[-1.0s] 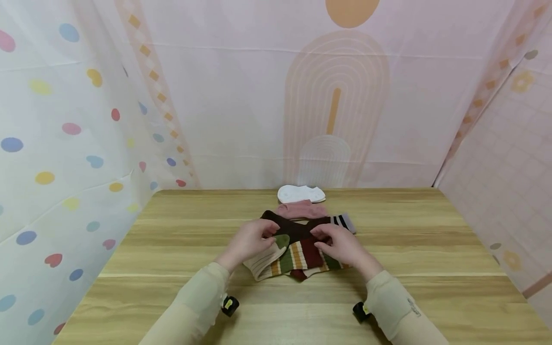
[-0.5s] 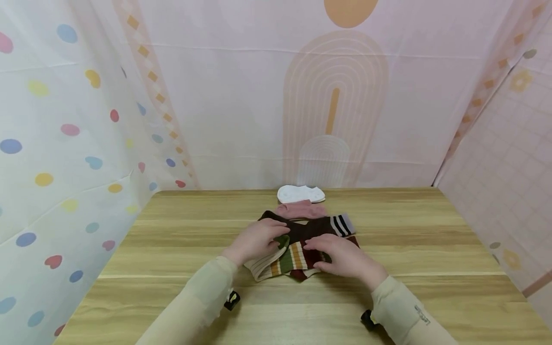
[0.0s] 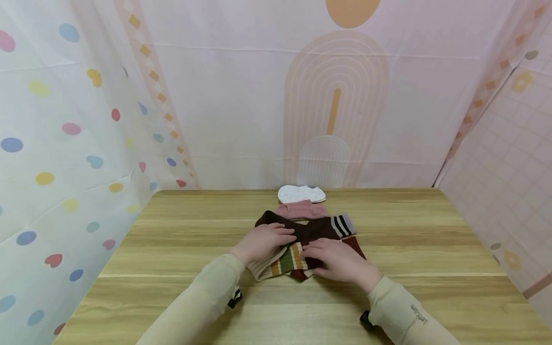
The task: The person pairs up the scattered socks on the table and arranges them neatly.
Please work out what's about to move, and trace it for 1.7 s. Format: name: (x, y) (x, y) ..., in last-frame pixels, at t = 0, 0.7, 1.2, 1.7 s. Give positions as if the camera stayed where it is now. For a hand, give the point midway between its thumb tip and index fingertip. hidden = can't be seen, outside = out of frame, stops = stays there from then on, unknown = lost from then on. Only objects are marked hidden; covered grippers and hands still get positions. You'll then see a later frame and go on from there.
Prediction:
beige sock with green and orange stripes: (278, 264) (278, 263) (275, 262) (270, 255)
left hand: (277, 240) (272, 241) (264, 232) (243, 218)
right hand: (294, 262) (294, 259) (293, 253) (294, 244)

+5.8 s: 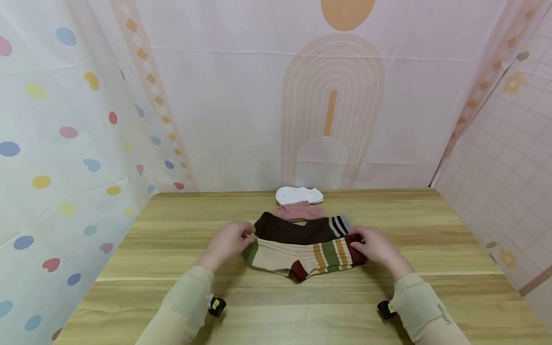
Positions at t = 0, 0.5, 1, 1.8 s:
left hand: (243, 236) (274, 255) (284, 274) (282, 282)
right hand: (336, 239) (336, 237) (328, 249) (327, 256)

